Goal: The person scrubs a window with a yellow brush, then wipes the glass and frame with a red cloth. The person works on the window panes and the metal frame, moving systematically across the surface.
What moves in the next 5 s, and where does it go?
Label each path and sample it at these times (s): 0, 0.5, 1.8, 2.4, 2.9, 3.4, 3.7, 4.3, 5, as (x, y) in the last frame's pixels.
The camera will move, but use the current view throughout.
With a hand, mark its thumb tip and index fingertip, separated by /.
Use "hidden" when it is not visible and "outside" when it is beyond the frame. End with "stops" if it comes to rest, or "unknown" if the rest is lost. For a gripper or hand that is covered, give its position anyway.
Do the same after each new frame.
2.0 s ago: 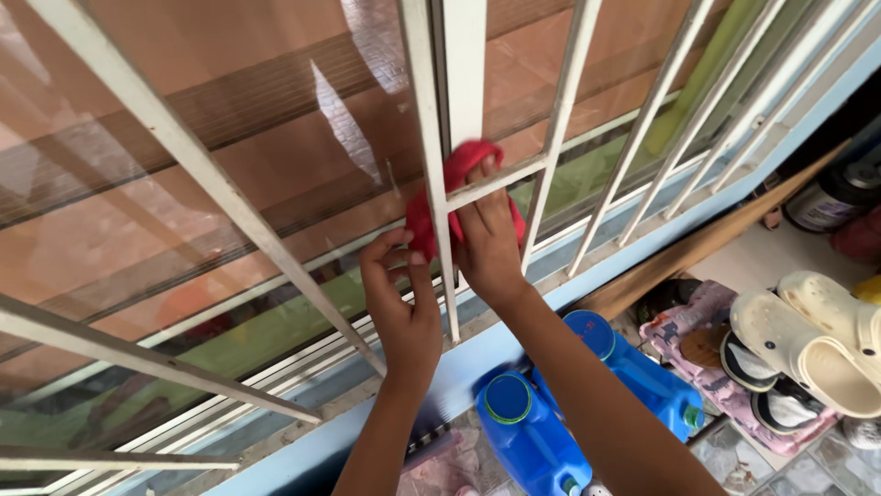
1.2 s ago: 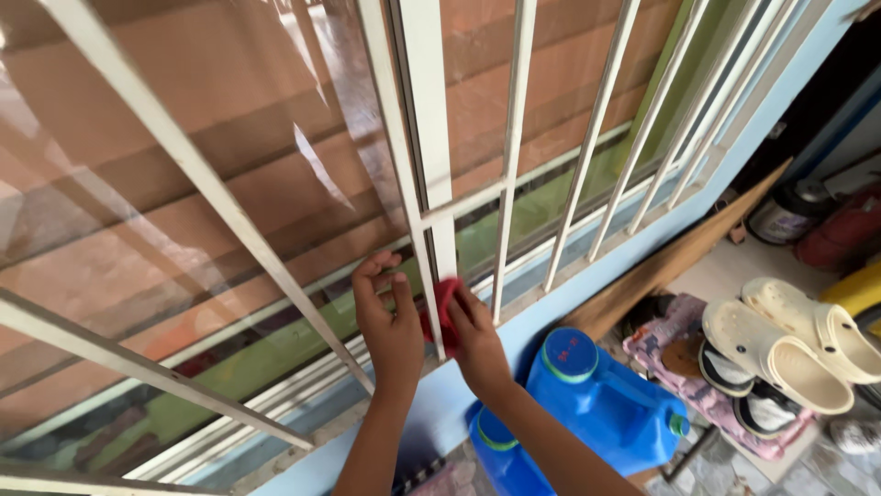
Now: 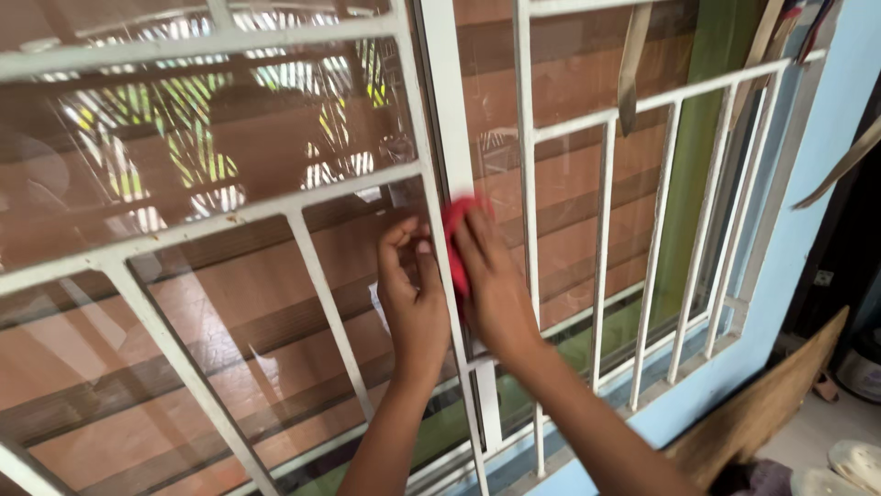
red cloth: (460, 248) (452, 199) outside outside outside outside outside outside (423, 55)
left hand: (425, 242)/(415, 221) (419, 190)/(411, 165) outside outside outside unknown
right hand: (468, 272)/(458, 212) (416, 196)/(437, 122) outside outside outside outside unknown

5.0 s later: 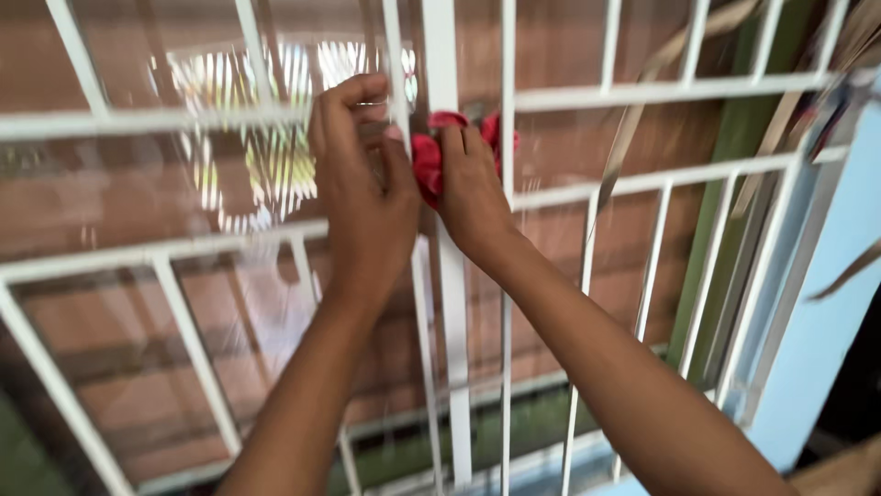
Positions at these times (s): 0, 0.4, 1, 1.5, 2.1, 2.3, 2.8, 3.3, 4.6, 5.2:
red cloth: (452, 154) (463, 312) (509, 422) outside (786, 347) (805, 247) (775, 340) (763, 367) (804, 433) (742, 472)
left hand: (391, 138)/(383, 93) (429, 325)/(435, 297) (504, 443)/(491, 403) outside (771, 394)/(757, 361) (785, 344)/(772, 306) (781, 346)/(766, 315) (761, 383)/(747, 358) (736, 461)/(721, 432) (719, 476)/(709, 451)
right hand: (430, 181)/(438, 129) (449, 322)/(447, 286) (514, 430)/(532, 395) outside (789, 338)/(804, 324) (788, 268)/(803, 231) (768, 345)/(784, 310) (759, 373)/(765, 347) (793, 445)/(802, 417) (763, 481)/(753, 455)

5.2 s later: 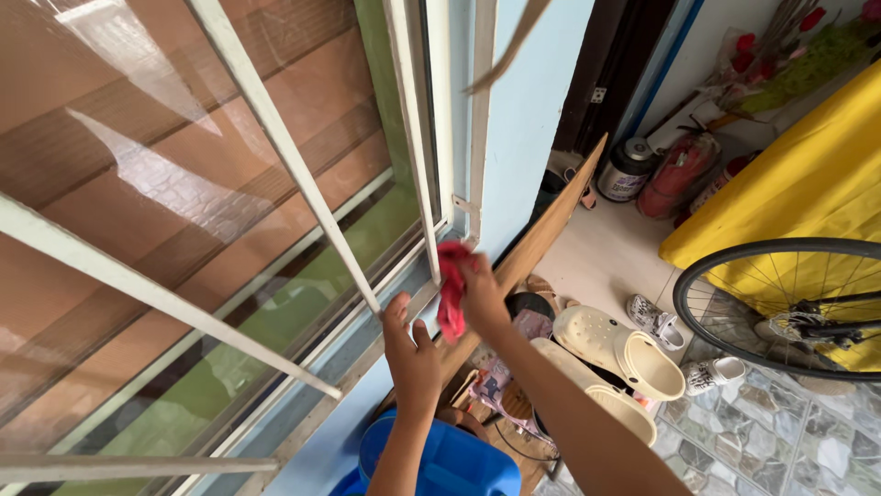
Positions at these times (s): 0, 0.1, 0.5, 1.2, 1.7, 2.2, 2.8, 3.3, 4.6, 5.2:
red cloth: (453, 287) (448, 296) (401, 116) (378, 25) (430, 195) hidden outside (283, 173) (294, 211) (357, 261)
left hand: (418, 322)/(405, 297) (418, 320)/(404, 294) (392, 219)/(378, 184) (369, 122)/(328, 70) (364, 105)/(330, 59) unknown
right hand: (470, 288)/(460, 264) (462, 293)/(452, 276) (396, 107)/(403, 89) outside/(385, 37) (403, 117)/(424, 122) unknown

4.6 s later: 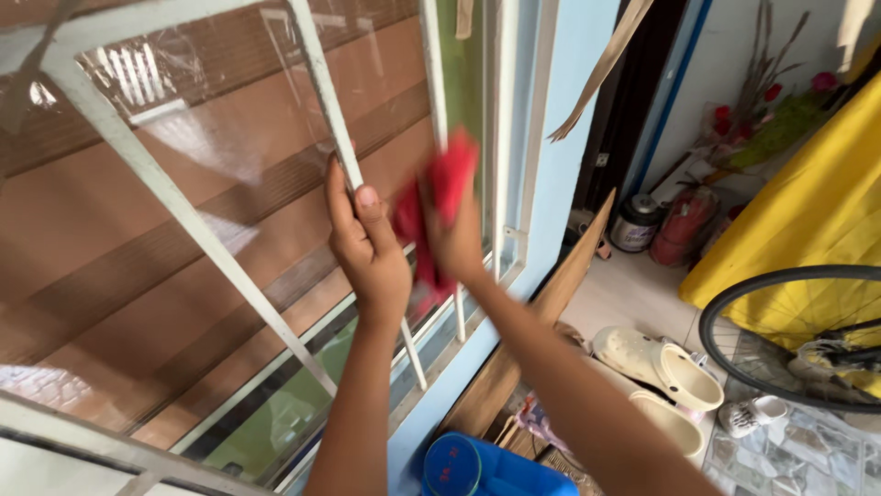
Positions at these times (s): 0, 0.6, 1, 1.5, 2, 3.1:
red cloth: (436, 214) (482, 243) (360, 162) (328, 134) (387, 336) (117, 222)
left hand: (363, 190)/(343, 153) (383, 193)/(367, 157) (342, 238)/(334, 208) (308, 172)/(247, 128) (392, 362)/(383, 348) (28, 412)/outside
right hand: (440, 197)/(442, 176) (475, 219)/(471, 215) (331, 140)/(332, 119) (286, 62)/(295, 66) (383, 323)/(391, 292) (101, 193)/(122, 171)

